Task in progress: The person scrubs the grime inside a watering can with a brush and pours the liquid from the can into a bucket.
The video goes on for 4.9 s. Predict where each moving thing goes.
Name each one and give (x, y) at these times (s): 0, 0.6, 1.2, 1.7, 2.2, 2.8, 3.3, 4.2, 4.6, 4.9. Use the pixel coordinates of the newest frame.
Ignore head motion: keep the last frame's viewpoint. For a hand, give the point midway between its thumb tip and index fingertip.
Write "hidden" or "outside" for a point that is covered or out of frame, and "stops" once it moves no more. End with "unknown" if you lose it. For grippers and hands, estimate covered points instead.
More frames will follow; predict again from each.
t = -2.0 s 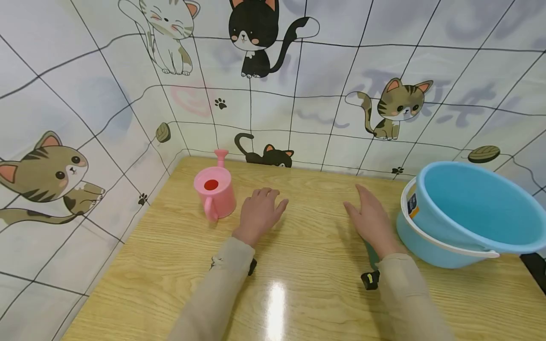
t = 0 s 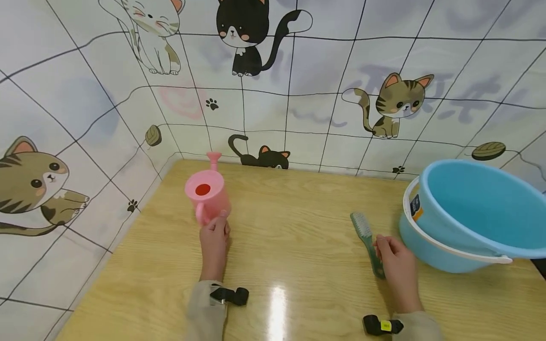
green scrub brush: (368, 242) (368, 242) (368, 242) (370, 242) (372, 243) (361, 237) (353, 239) (352, 236) stops
left hand: (229, 223) (194, 221) (201, 216) (208, 216) (211, 216) (212, 217) (220, 216) (226, 215) stops
right hand: (382, 240) (390, 249) (384, 253) (379, 262) (378, 267) (364, 250) (359, 255) (355, 256) stops

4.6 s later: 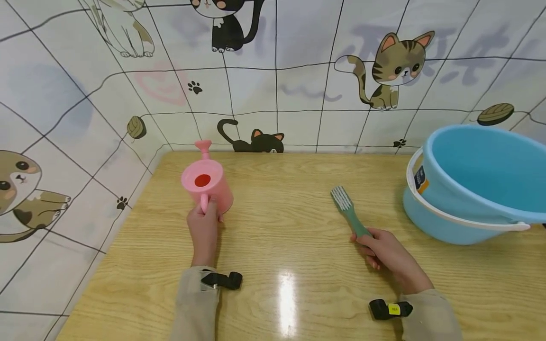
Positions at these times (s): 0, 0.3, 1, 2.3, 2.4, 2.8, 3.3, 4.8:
pink watering can: (207, 186) (207, 186) (210, 186) (219, 186) (219, 186) (224, 186) (226, 185) (238, 183)
left hand: (219, 207) (219, 206) (222, 206) (232, 206) (233, 206) (234, 207) (237, 207) (244, 207)

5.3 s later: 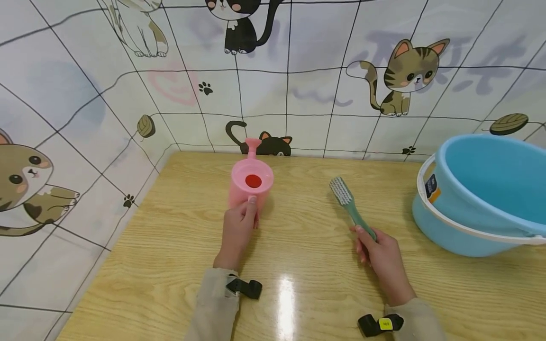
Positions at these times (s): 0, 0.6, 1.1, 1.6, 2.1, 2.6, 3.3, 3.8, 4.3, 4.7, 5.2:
pink watering can: (251, 185) (259, 186) (265, 186) (269, 187) (270, 188) (273, 189) (275, 192) (278, 194) stops
green scrub brush: (352, 207) (344, 208) (342, 207) (342, 206) (340, 205) (332, 211) (325, 217) (331, 219) stops
left hand: (258, 211) (271, 215) (275, 216) (280, 219) (282, 221) (288, 224) (295, 231) (299, 233) stops
right hand: (359, 227) (355, 224) (355, 224) (358, 222) (361, 227) (357, 233) (352, 239) (363, 240) (368, 241) stops

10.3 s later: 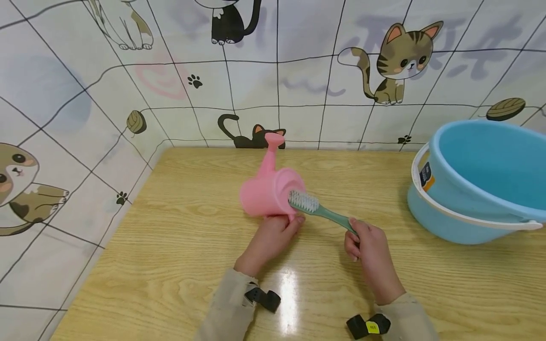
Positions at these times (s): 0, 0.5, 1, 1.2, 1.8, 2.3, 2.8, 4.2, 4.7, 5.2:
pink watering can: (272, 191) (274, 193) (274, 193) (274, 193) (274, 194) (273, 194) (274, 195) (273, 195) (273, 195) (282, 197)
green scrub brush: (322, 211) (324, 212) (322, 211) (321, 211) (319, 212) (316, 212) (315, 212) (310, 210) stops
right hand: (359, 230) (361, 230) (359, 230) (358, 231) (356, 231) (352, 232) (349, 232) (341, 228) (340, 227) (327, 227)

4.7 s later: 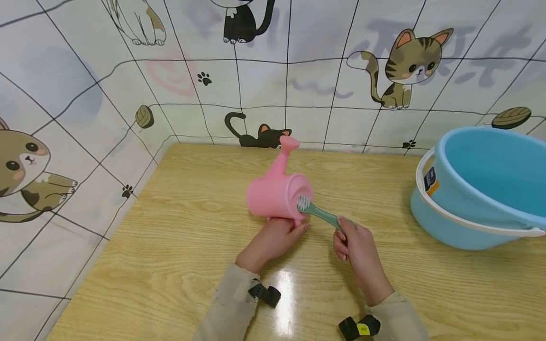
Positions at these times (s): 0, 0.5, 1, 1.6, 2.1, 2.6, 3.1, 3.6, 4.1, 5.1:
pink watering can: (279, 194) (288, 196) (279, 192) (283, 190) (285, 190) (294, 187) (287, 190) (284, 193) stops
green scrub brush: (315, 210) (316, 210) (310, 207) (311, 202) (312, 203) (322, 200) (314, 207) (311, 208) (313, 213) (313, 219)
right hand: (345, 228) (332, 227) (332, 227) (331, 226) (333, 225) (341, 221) (333, 225) (331, 229) (331, 227) (330, 233)

